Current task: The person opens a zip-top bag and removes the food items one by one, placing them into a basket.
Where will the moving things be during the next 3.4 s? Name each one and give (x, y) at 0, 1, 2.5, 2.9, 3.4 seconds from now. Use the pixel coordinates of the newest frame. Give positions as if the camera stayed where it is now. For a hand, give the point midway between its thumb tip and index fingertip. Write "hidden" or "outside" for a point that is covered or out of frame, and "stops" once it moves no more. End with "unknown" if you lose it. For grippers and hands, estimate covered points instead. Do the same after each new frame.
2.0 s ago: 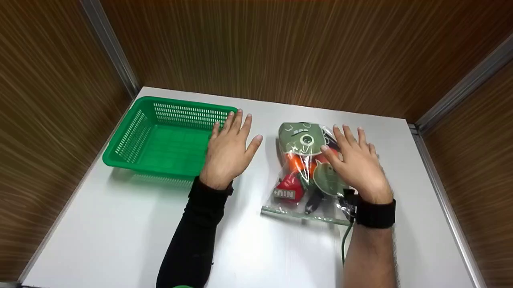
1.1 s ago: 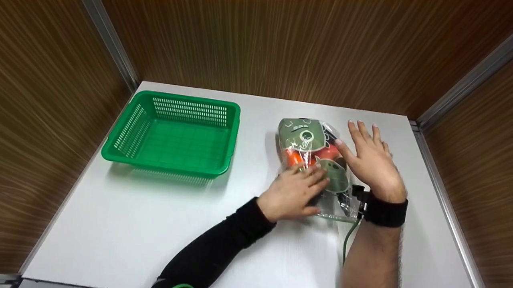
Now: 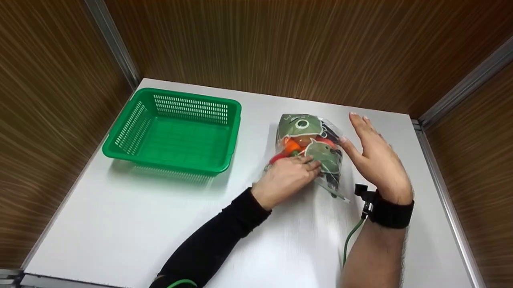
clear printed zip-top bag: (308, 152) (295, 137) (291, 139) (290, 139) (303, 135)
left hand: (316, 169) (293, 129) (313, 143) (309, 143) (288, 129)
right hand: (349, 126) (328, 158) (319, 144) (320, 144) (351, 132)

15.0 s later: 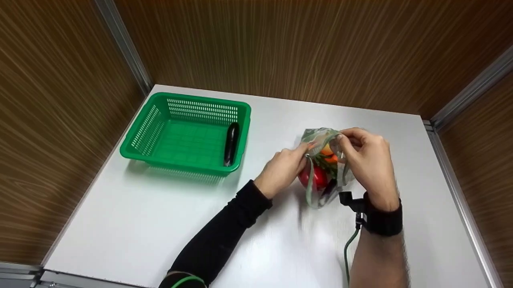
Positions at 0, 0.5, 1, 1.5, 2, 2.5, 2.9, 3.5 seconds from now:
clear printed zip-top bag: (325, 164) (311, 158) stops
left hand: (312, 152) (289, 136) (309, 156) (314, 162) (309, 158) (304, 152) (297, 148) (278, 141)
right hand: (340, 134) (329, 130) (322, 129) (321, 130) (325, 128) (329, 127) (333, 125) (335, 123)

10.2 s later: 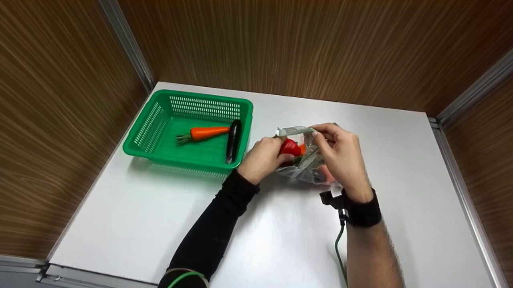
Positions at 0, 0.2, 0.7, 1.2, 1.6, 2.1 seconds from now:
red bell pepper: (289, 149) (290, 150) (290, 149) (293, 147) (297, 145) (293, 139)
left hand: (295, 150) (293, 149) (294, 152) (298, 146) (303, 142) (301, 135)
right hand: (316, 130) (315, 130) (312, 132) (320, 128) (331, 123) (335, 120)

